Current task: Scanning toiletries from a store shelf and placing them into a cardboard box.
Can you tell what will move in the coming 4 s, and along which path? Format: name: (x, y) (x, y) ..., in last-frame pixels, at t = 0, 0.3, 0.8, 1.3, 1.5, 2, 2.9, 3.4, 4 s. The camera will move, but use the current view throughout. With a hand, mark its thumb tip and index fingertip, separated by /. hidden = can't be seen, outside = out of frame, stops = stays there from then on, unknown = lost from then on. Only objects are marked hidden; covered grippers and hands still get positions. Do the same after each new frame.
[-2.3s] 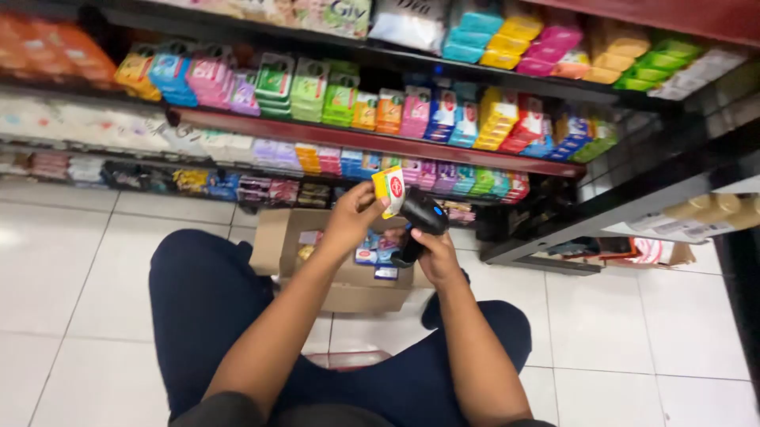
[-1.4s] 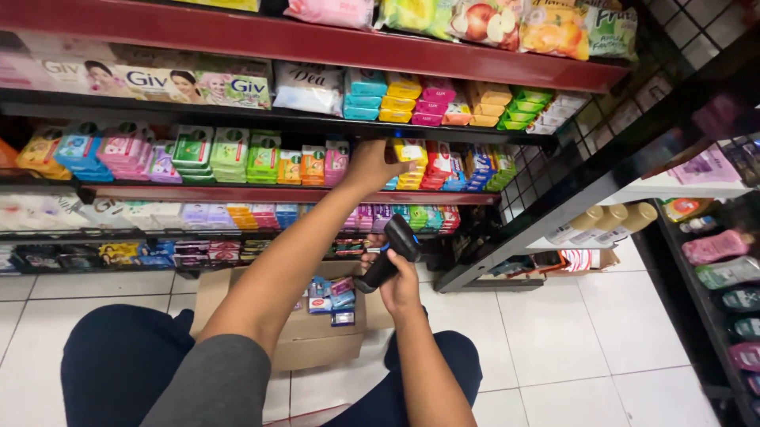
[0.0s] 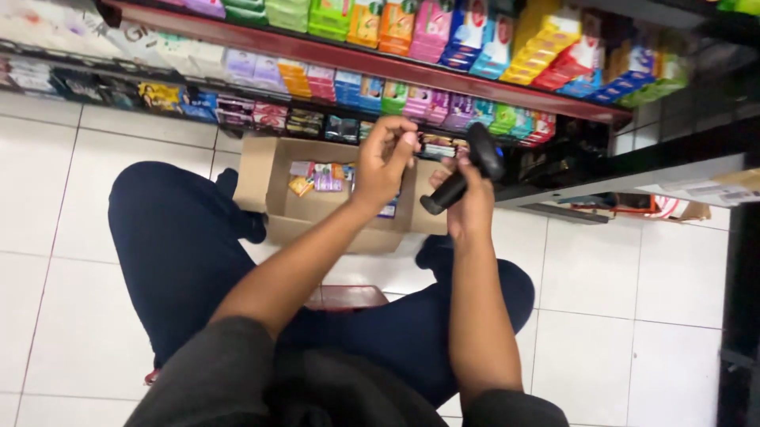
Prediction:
black barcode scanner: (474, 164) (347, 203) (336, 212) (433, 179) (465, 169) (452, 139) (446, 129) (436, 130) (411, 127)
open cardboard box: (338, 193) (338, 193) (338, 193) (338, 193) (338, 193) (318, 188) (332, 188) stops
left hand: (411, 137)/(413, 129) (555, 177)/(565, 161) (568, 306)/(581, 299) (457, 294)/(492, 302) (399, 281)/(417, 299) (345, 229)/(339, 222) (351, 236)/(346, 223) (360, 234)/(357, 225) (352, 219)/(355, 204)
right hand: (464, 161)/(460, 153) (341, 221)/(345, 218) (333, 222)/(327, 210) (423, 185)/(422, 170) (452, 170)/(455, 157) (446, 143)/(445, 131) (438, 137)/(438, 125) (428, 137)/(428, 127) (401, 137)/(403, 125)

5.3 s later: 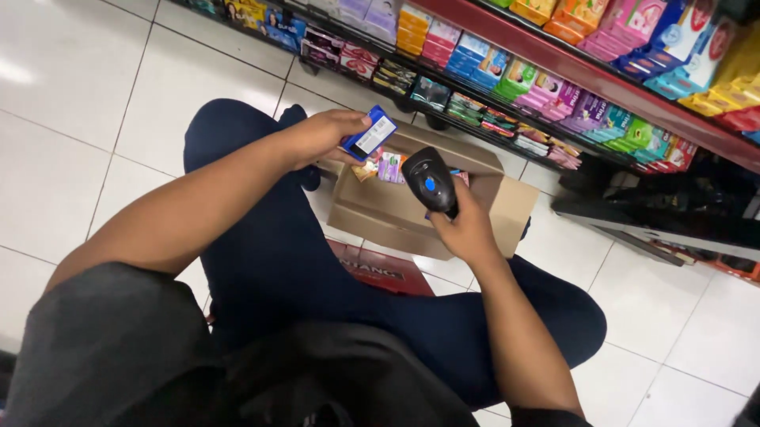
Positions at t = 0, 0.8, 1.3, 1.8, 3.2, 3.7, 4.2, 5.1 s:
black barcode scanner: (431, 183) (421, 185) (422, 185) (422, 184) (429, 178) (439, 195) stops
blue and white soap box: (370, 133) (368, 136) (368, 137) (380, 131) (502, 154) (697, 76) (705, 58) (704, 50)
left hand: (367, 120)/(380, 127) (363, 125)/(375, 127) (364, 124)/(373, 126) (376, 141)/(385, 125) (414, 195)/(428, 147) (424, 211)/(439, 162) stops
right hand: (432, 212)/(439, 179) (424, 211)/(427, 181) (425, 210)/(430, 184) (424, 211)/(428, 182) (516, 183)/(521, 161) (691, 106)/(713, 103) (703, 68)/(726, 81) (706, 59)/(734, 72)

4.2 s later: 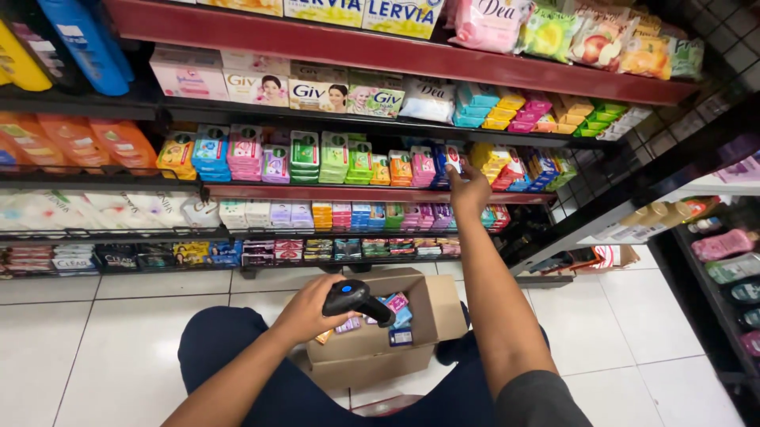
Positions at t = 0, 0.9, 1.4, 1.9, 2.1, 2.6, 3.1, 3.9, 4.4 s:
black barcode scanner: (354, 299) (356, 300) (354, 300) (361, 308) (399, 280) (386, 268) (374, 269) (383, 267) (352, 292)
blue and white soap box: (452, 160) (447, 158) (439, 152) stops
blue and white soap box: (400, 337) (400, 337) (400, 337) (400, 337) (400, 337) (400, 337) (383, 327) (351, 309) (310, 287)
left hand: (353, 316)/(343, 279) (353, 317)/(344, 280) (349, 319)/(347, 282) (336, 343)/(334, 296) (326, 353)/(335, 319) (375, 348)/(368, 344) (381, 344)/(371, 345) (344, 310)/(342, 305) (304, 286)/(302, 271)
right hand: (448, 166)/(464, 166) (443, 163)/(461, 162) (432, 199)/(439, 204) (390, 317)/(374, 298) (410, 295)/(408, 279) (396, 284)/(404, 275) (386, 282)/(392, 271) (387, 280)/(394, 271) (374, 305)/(362, 279)

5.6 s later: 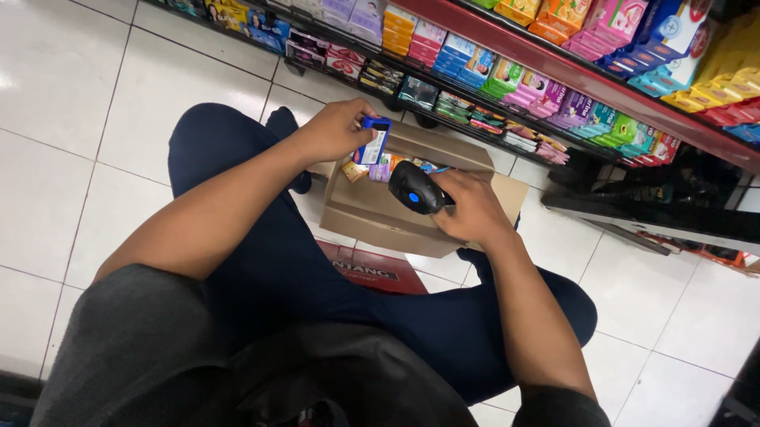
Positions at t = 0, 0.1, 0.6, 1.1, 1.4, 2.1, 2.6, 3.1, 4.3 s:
black barcode scanner: (417, 189) (417, 190) (418, 188) (416, 188) (412, 194) (395, 216) (396, 210) (404, 195) (392, 179)
blue and white soap box: (373, 141) (372, 141) (372, 142) (384, 135) (396, 134) (400, 177) (409, 169) (420, 156) (444, 162)
left hand: (374, 135)/(372, 116) (372, 134)/(372, 116) (373, 136)/(371, 117) (372, 143)/(386, 126) (380, 148)/(388, 138) (376, 170)/(394, 169) (386, 169)/(404, 141) (388, 204)/(399, 185) (397, 179)/(373, 169)
right hand: (435, 208)/(430, 180) (435, 207)/(430, 180) (434, 207)/(432, 181) (434, 210)/(430, 185) (434, 214)/(420, 185) (421, 232)/(396, 205) (417, 226)/(401, 197) (424, 216)/(409, 182) (444, 176)/(458, 144)

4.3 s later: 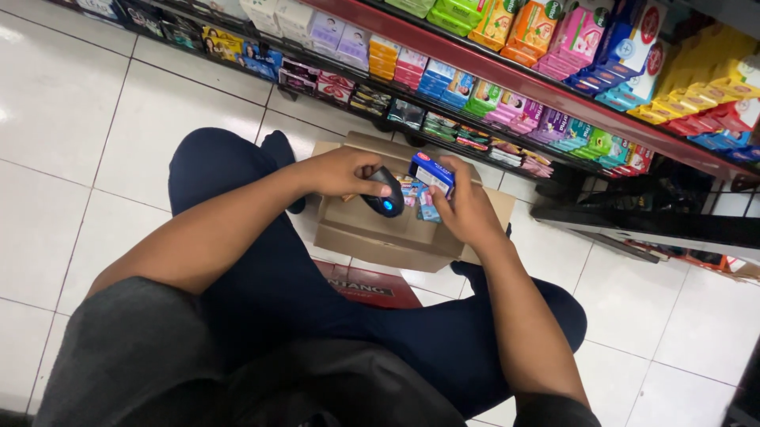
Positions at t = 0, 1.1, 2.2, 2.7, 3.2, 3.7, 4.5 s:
blue and white soap box: (432, 174) (417, 185) (414, 188) (414, 190) (414, 190) (413, 191) (414, 182)
left hand: (387, 192)/(365, 183) (379, 210)/(375, 187) (384, 205)/(372, 186) (384, 206)/(373, 187) (383, 206)/(371, 186) (382, 207)/(372, 186) (385, 196)/(388, 171)
right hand: (433, 188)/(445, 158) (428, 199)/(422, 178) (426, 202)/(418, 180) (426, 203)/(417, 180) (425, 204)/(416, 180) (425, 205)/(416, 182) (421, 198)/(423, 175)

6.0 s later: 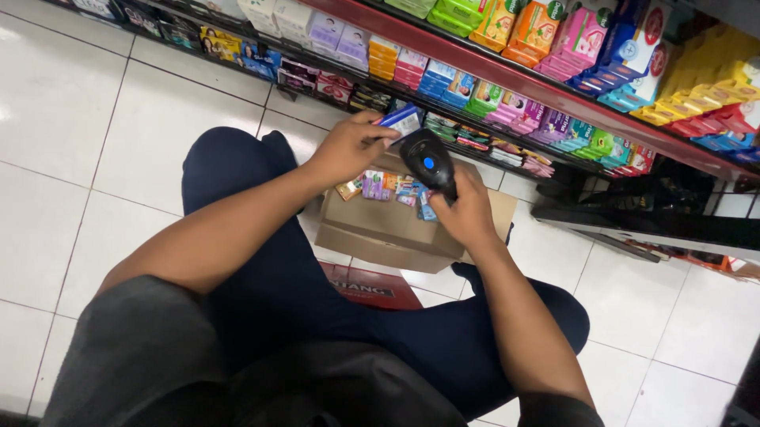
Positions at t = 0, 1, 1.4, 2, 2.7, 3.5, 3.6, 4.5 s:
black barcode scanner: (429, 163) (442, 156) (442, 163) (419, 196) (418, 198) (436, 171) (441, 166) (451, 168)
blue and white soap box: (400, 123) (399, 129) (387, 138) (377, 152) (376, 154) (383, 141) (390, 145) (408, 179)
left hand: (388, 143)/(396, 136) (382, 145)/(375, 125) (380, 136)/(377, 113) (388, 141)/(388, 128) (388, 145)/(389, 132) (389, 152)/(390, 132) (389, 158)/(394, 137) (389, 202)/(397, 191)
right hand: (433, 194)/(439, 168) (437, 186)/(445, 162) (451, 190)/(459, 159) (440, 210)/(431, 189) (440, 212)/(427, 188) (442, 198)/(442, 166) (444, 196)/(446, 164) (448, 200)/(439, 168)

